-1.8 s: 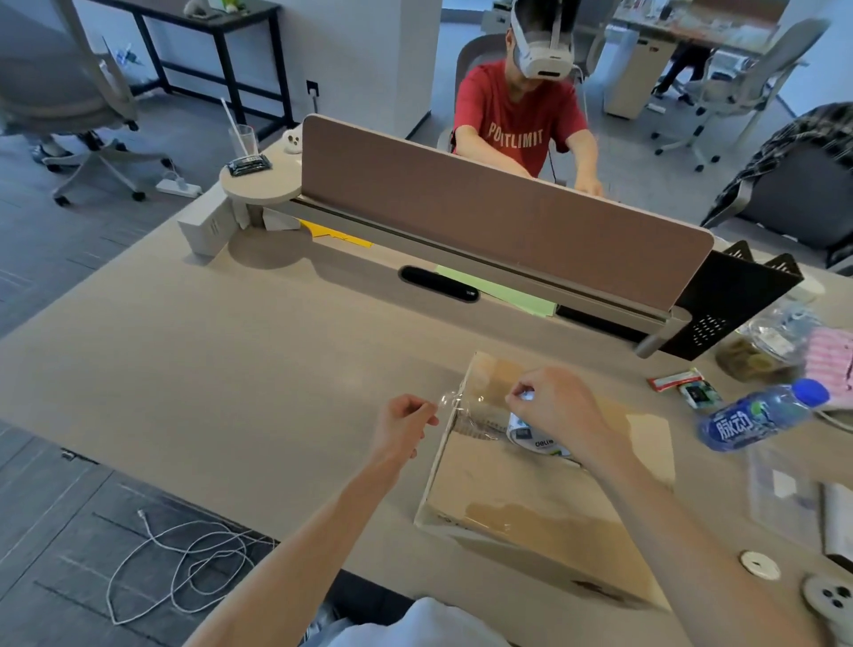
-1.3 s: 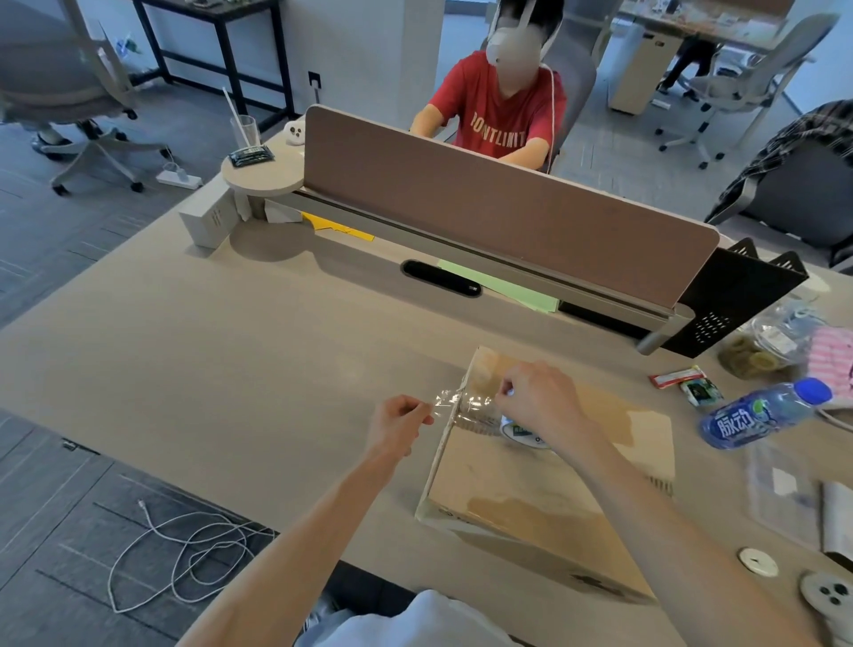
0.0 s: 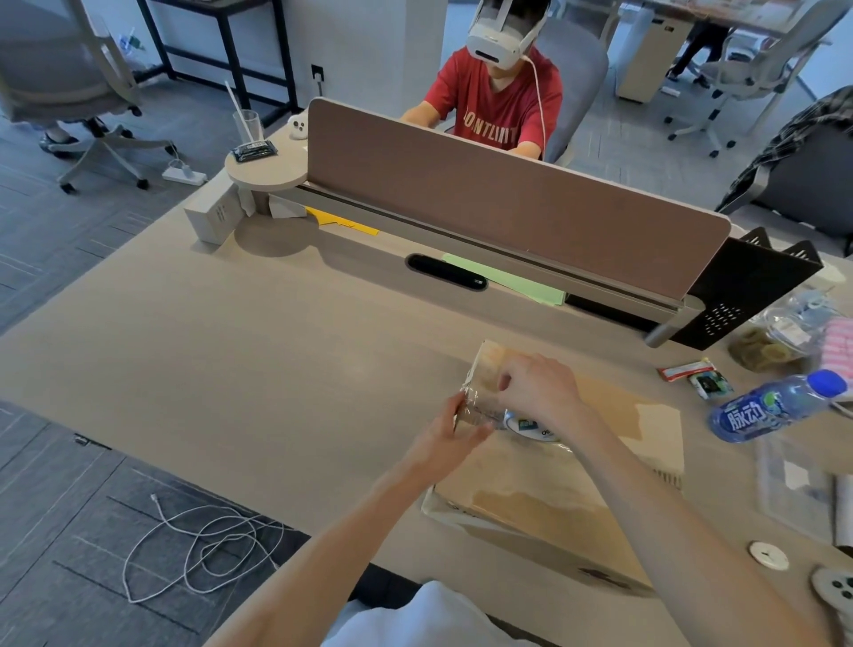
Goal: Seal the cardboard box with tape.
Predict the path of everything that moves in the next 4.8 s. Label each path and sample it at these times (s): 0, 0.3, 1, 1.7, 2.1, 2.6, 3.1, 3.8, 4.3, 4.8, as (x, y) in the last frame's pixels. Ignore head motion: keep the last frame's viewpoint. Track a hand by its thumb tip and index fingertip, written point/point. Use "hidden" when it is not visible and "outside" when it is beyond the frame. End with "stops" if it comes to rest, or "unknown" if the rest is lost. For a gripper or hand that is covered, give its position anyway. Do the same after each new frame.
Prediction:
roll of clear packing tape: (529, 420) (541, 421) (570, 427) (710, 483) (741, 499) (742, 503) (741, 505) (739, 515) (734, 519) (716, 521)
left hand: (489, 426)/(471, 394) (500, 444)/(480, 402) (520, 432)/(495, 376) (543, 445)/(525, 376) (545, 444)/(524, 378) (543, 445)/(528, 377) (543, 444)/(523, 381) (546, 444)/(524, 382) (541, 445)/(523, 383) (539, 435)/(529, 387)
right hand: (508, 390)/(501, 388) (497, 384)/(500, 387) (543, 381)/(592, 404) (689, 436)/(743, 470) (719, 451)/(769, 484) (715, 459)/(765, 487) (715, 454)/(759, 483) (708, 469)/(754, 498) (699, 473)/(745, 497) (690, 477)/(721, 510)

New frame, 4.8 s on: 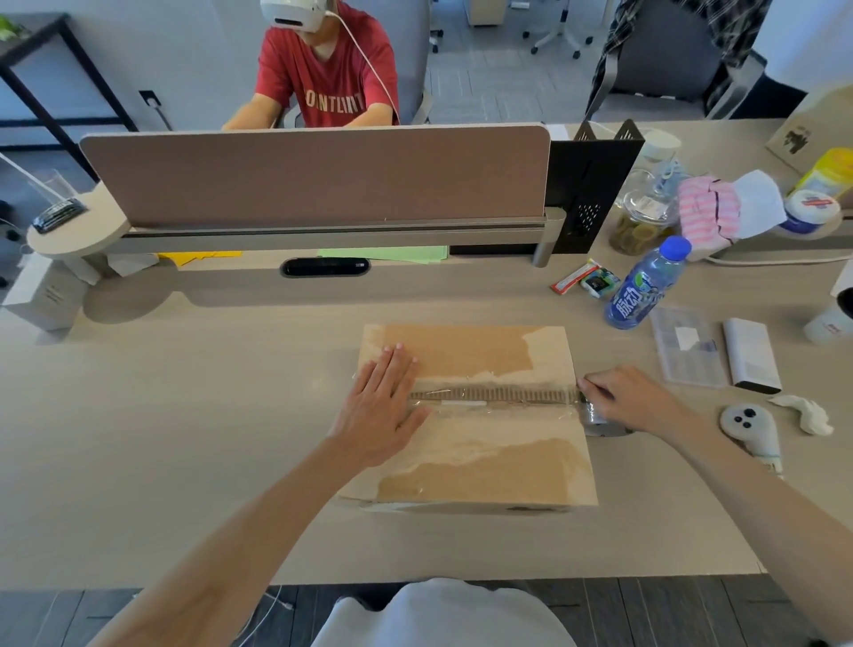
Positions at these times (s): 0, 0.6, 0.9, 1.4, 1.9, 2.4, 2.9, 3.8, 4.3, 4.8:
cardboard box: (468, 418) (460, 412) (447, 417) (335, 419) stops
roll of clear packing tape: (604, 415) (611, 407) (604, 410) (485, 428) (478, 440) (473, 443) (472, 449) (488, 445) stops
small white oval cutter: (679, 418) (679, 418) (679, 418) (679, 418) (679, 418) (679, 418) (679, 418) (674, 412) (560, 407) (505, 378)
left hand: (424, 402)/(408, 358) (544, 417)/(549, 385) (565, 420)/(557, 376) (451, 411)/(421, 357) (454, 417)/(423, 358) (456, 420)/(424, 359) (448, 430)/(432, 352) (451, 447)/(432, 350) (446, 429)/(435, 350) (449, 419)/(436, 355)
right hand: (580, 382)/(608, 403) (600, 362)/(607, 392) (582, 368)/(609, 391) (479, 395)/(500, 423) (473, 401)/(492, 436) (469, 407)/(481, 439) (503, 415)/(501, 442) (650, 441)/(671, 418) (563, 418)/(562, 406) (509, 385)/(500, 377)

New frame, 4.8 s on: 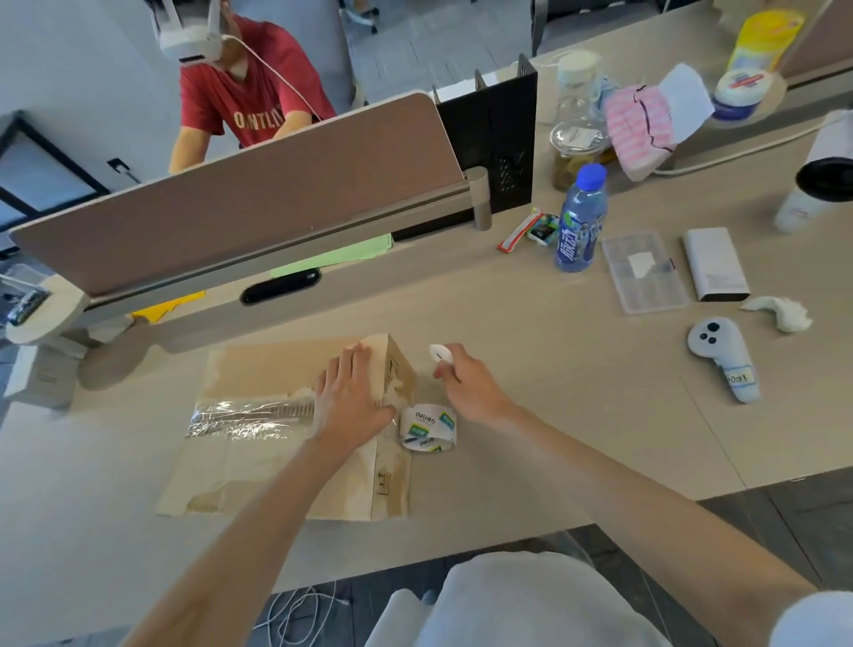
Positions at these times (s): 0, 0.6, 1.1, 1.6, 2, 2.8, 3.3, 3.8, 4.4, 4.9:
roll of clear packing tape: (428, 427) (428, 427) (428, 427) (428, 427) (428, 427) (423, 430) (425, 440) (455, 437) (482, 329) (454, 219)
small white oval cutter: (441, 355) (420, 405) (402, 412) (396, 435) (421, 429) (496, 390) stops
left hand: (391, 408)/(367, 351) (364, 375)/(365, 352) (360, 396)/(360, 361) (359, 399)/(361, 363) (360, 398)/(360, 363) (360, 397)/(360, 360) (359, 397)/(360, 361) (362, 394)/(361, 362) (467, 304)/(462, 308) (417, 175)/(424, 181)
right hand: (444, 361)/(439, 355) (416, 399)/(419, 414) (395, 402)/(400, 420) (388, 434)/(394, 449) (412, 428)/(411, 442) (411, 412)/(417, 399) (406, 421)/(404, 417) (441, 408)/(439, 411) (480, 302)/(464, 296) (458, 198)/(464, 166)

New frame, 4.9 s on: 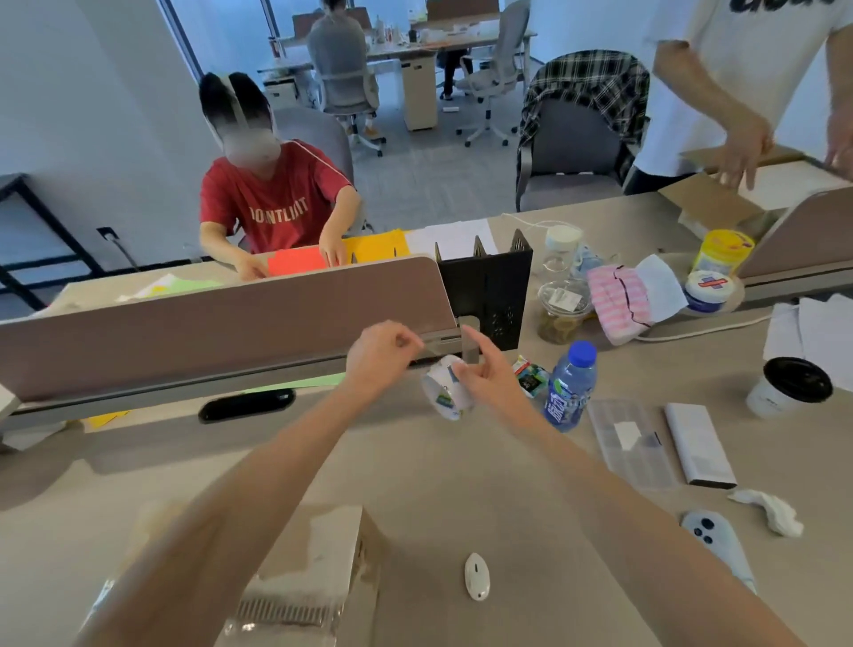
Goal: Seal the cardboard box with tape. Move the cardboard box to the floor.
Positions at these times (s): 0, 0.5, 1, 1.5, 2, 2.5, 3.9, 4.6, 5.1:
cardboard box: (273, 587) (273, 587) (273, 587) (273, 587) (273, 587) (273, 587) (262, 609) (268, 603) (215, 610)
roll of clear packing tape: (449, 388) (437, 332) (438, 329) (437, 332) (435, 325) (430, 330) (370, 365) stops
left hand: (416, 340)/(421, 345) (425, 249)/(412, 259) (427, 248)/(404, 246) (434, 252)/(392, 240) (406, 251)/(361, 241) (383, 317)/(362, 303) (166, 615)/(103, 571) (108, 603)/(119, 608) outside
right hand: (455, 366)/(462, 332) (447, 297)/(453, 287) (448, 290)/(456, 286) (446, 295)/(453, 292) (443, 303)/(451, 310) (428, 305)/(433, 293) (252, 616)/(360, 592) (314, 609)/(338, 614) (279, 562)/(276, 592)

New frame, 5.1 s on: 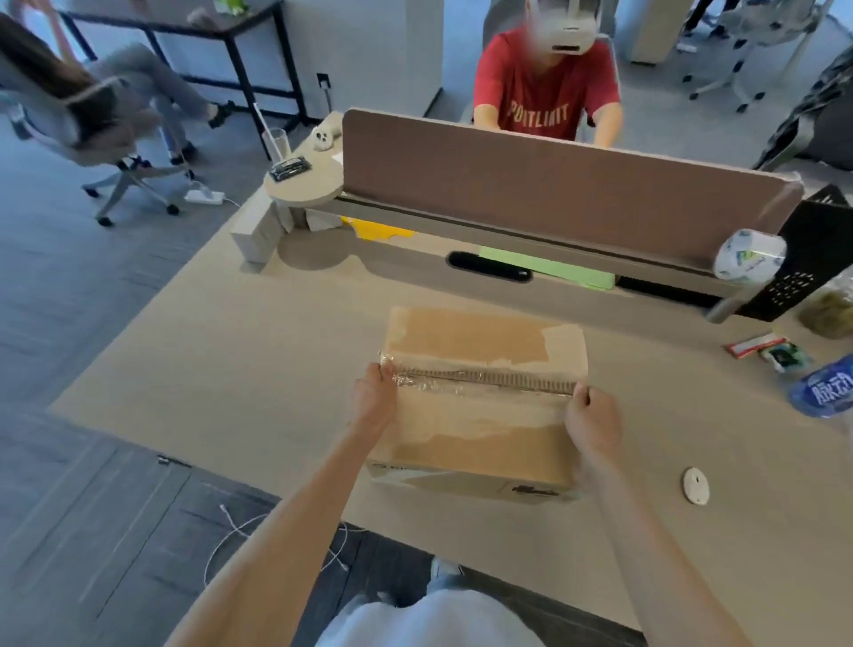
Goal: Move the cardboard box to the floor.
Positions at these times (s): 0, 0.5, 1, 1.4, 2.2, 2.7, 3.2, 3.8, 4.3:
cardboard box: (481, 402) (209, 439) outside outside outside (21, 220) (130, 236) (144, 249) (189, 273)
left hand: (384, 363)/(387, 377) (31, 513)/(76, 510) outside outside outside outside (122, 180)/(118, 193) (171, 210)/(162, 214) (210, 232)/(213, 239)
right hand: (586, 387)/(570, 408) (282, 353)/(290, 380) outside outside outside (29, 200)/(42, 204) (110, 245)/(116, 253) (113, 256)/(102, 248) (164, 290)/(160, 286)

